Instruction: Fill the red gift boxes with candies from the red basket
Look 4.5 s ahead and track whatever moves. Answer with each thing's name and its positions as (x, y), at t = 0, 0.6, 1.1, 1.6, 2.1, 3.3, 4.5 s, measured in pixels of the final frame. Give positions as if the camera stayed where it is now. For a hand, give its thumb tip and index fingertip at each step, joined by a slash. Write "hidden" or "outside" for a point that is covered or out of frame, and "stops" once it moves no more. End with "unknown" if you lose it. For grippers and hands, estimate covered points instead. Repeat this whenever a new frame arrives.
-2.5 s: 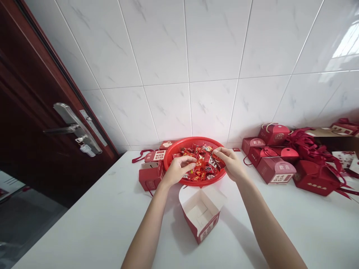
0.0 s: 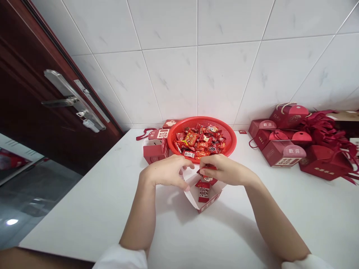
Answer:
red gift box: (203, 191) (203, 191) (207, 193) (214, 203) (216, 201) hidden (306, 174)
handful of red wrapped candies: (205, 183) (204, 196) (204, 196) hidden hidden hidden hidden
left hand: (190, 190)/(194, 169) (189, 190)/(195, 170) (194, 198)/(201, 175) (208, 199)/(215, 174) (213, 197)/(211, 192) (210, 173)/(209, 161) unknown
right hand: (202, 172)/(204, 178) (203, 170)/(201, 173) (223, 188)/(232, 181) (218, 226)/(213, 197) (215, 203)/(219, 178) unknown

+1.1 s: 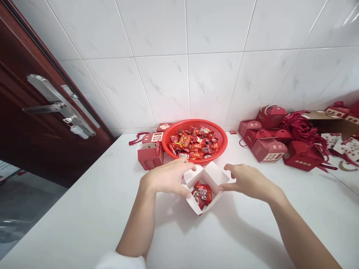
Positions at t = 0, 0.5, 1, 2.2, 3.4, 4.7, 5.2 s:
red gift box: (203, 191) (210, 200) (212, 198) hidden (286, 166) stops
red gift box with cord handles: (150, 156) (150, 156) (150, 156) (150, 156) hidden (185, 192) (192, 188)
left hand: (191, 196)/(196, 174) (204, 196)/(209, 172) (208, 194)/(207, 190) (204, 170)/(204, 161) unknown
right hand: (218, 185)/(226, 177) (214, 219)/(209, 194) (210, 200)/(214, 176) unknown

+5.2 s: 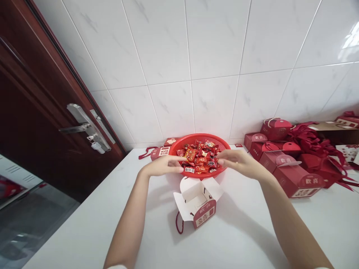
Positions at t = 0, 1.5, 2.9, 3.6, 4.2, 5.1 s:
left hand: (185, 171)/(189, 161) (203, 151)/(204, 148) (204, 145)/(205, 143) (206, 149)/(207, 144) (207, 150)/(210, 141) (207, 146)/(207, 137)
right hand: (217, 160)/(215, 162) (214, 139)/(215, 142) (211, 145)/(212, 143) (210, 140)/(210, 143) (207, 145)/(208, 143) (213, 138)/(214, 141)

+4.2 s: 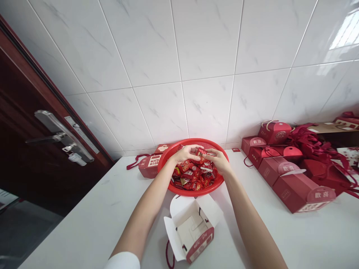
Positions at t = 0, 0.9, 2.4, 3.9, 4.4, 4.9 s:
red gift box with cord handles: (192, 231) (192, 231) (192, 231) (195, 237) (199, 240) (205, 239)
handful of red wrapped candies: (206, 158) (210, 158) (198, 165) (196, 244) (196, 244) hidden
left hand: (201, 161)/(205, 150) (201, 155)/(202, 144) (198, 174)/(198, 154) (173, 261)/(183, 219) unknown
right hand: (202, 154)/(203, 152) (208, 147)/(210, 149) (197, 161)/(197, 158) (201, 210)/(197, 202) (218, 226)/(212, 210) (214, 268)/(211, 247)

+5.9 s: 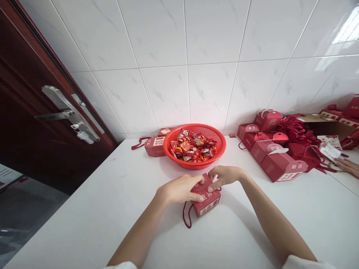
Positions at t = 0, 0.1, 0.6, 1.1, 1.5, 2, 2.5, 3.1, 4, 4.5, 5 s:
red gift box with cord handles: (205, 197) (204, 196) (205, 191) (210, 182) (209, 183) (220, 176) (318, 200) (299, 187) (299, 187) stops
left hand: (204, 200)/(202, 190) (203, 198)/(202, 186) (204, 194)/(205, 181) (203, 173)/(206, 150) (214, 191)/(217, 154) (209, 184)/(215, 164) (195, 157)/(194, 154) (183, 151)/(181, 149) (178, 150)/(177, 149) unknown
right hand: (207, 194)/(214, 186) (208, 191)/(217, 185) (211, 177)/(215, 180) (208, 172)/(218, 173) (210, 173)/(213, 175) (238, 157)/(237, 161) (341, 178)/(344, 181) (313, 172)/(314, 173) (316, 168)/(316, 172) (287, 166)/(284, 166) (220, 190)/(215, 184)

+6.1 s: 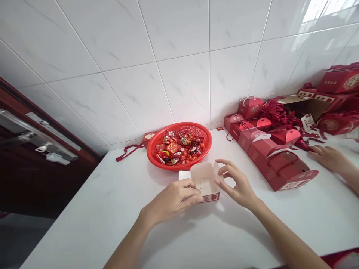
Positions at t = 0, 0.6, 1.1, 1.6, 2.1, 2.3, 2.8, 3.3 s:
red gift box with slotted flaps: (204, 184) (198, 194) (195, 187) (191, 192) stops
left hand: (202, 197)/(203, 202) (208, 224)/(199, 174) (199, 204)/(195, 184) (176, 172)/(176, 168) (150, 175)/(153, 173) (152, 175)/(156, 174) (155, 175)/(158, 174) (157, 175)/(160, 174)
right hand: (216, 179)/(218, 178) (207, 201)/(205, 173) (204, 192)/(201, 172) (214, 178)/(209, 166) (216, 174)/(212, 170) (218, 172)/(215, 170) (217, 171)/(215, 170) (214, 176)/(211, 174)

